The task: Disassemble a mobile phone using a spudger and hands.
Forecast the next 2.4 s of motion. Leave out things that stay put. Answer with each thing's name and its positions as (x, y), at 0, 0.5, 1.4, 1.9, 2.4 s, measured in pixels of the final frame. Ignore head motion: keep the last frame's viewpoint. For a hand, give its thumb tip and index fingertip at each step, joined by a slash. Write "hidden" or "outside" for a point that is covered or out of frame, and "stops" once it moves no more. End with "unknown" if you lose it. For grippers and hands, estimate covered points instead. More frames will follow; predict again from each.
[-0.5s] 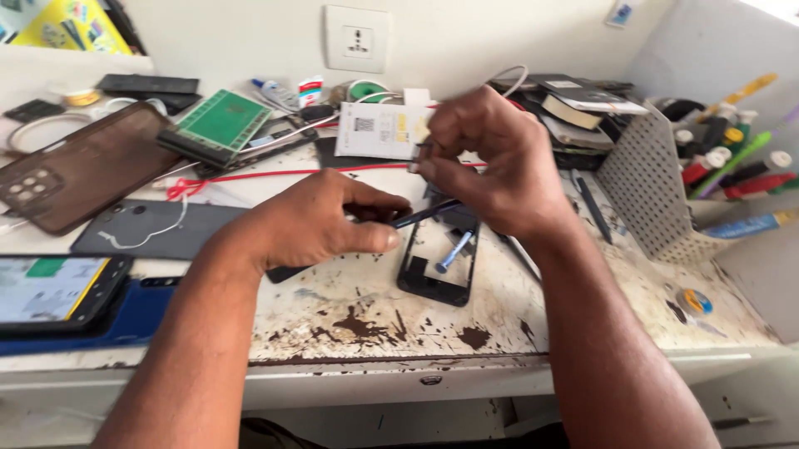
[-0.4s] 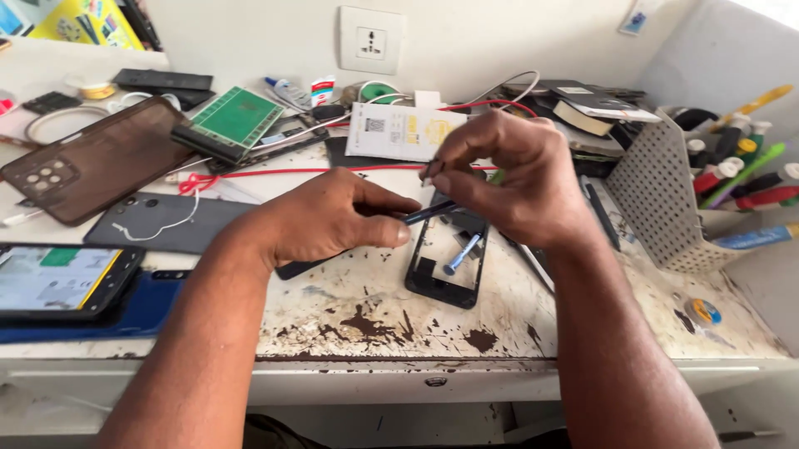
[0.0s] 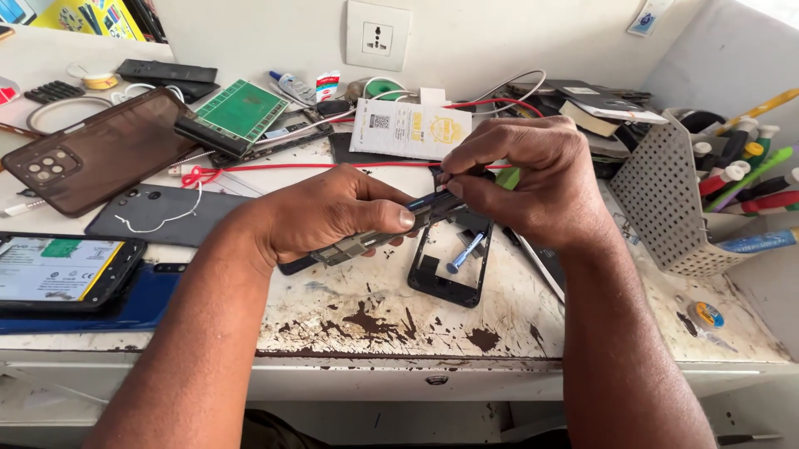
opened dark blue smartphone: (385, 229) (392, 231) (395, 235) stops
left hand: (408, 222)/(418, 229) (409, 215)/(409, 240) (405, 212)/(411, 247) (403, 212)/(416, 252) (407, 211)/(416, 253)

